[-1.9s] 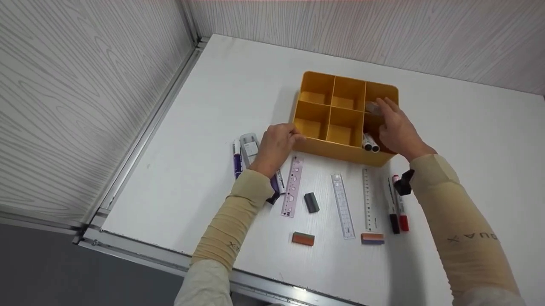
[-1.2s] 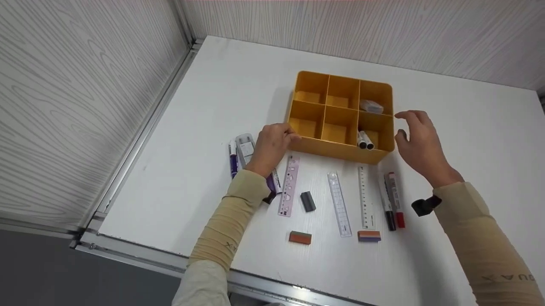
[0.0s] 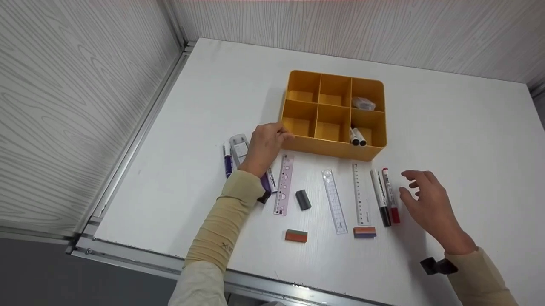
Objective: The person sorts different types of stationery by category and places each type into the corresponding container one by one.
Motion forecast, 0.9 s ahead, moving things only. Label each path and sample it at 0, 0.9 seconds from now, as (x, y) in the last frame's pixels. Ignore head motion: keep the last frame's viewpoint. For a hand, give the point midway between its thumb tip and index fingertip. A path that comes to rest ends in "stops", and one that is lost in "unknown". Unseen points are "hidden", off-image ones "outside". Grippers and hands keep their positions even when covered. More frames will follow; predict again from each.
right hand: (397, 178) (392, 194)

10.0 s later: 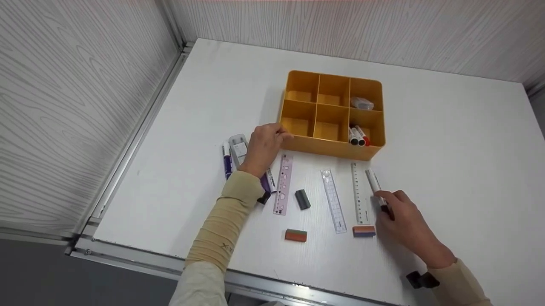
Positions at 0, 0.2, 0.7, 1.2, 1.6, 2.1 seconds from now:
white marker with black cap: (377, 193) (377, 192) (382, 186) (389, 170) (388, 155) (386, 147)
right hand: (374, 199) (376, 199) (381, 198) (392, 188) (392, 174) (390, 162)

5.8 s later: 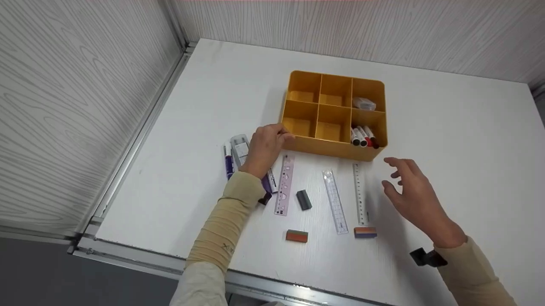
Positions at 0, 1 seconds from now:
right hand: (379, 169) (354, 221)

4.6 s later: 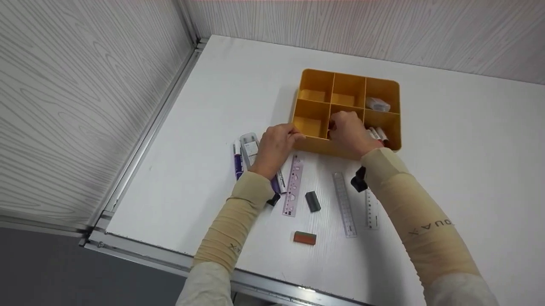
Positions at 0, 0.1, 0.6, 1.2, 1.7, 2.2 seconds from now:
right hand: (328, 126) (328, 127) (330, 130) (331, 128) (332, 122) (326, 142)

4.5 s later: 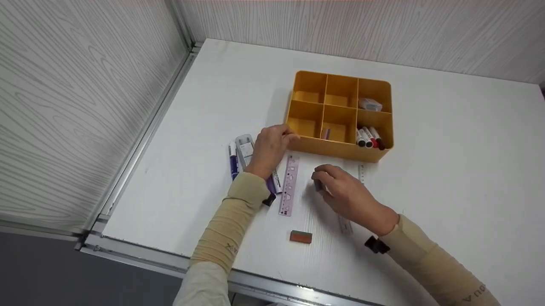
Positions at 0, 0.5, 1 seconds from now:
dark gray-green eraser: (318, 183) (331, 160) (334, 140)
right hand: (312, 180) (323, 161) (327, 140)

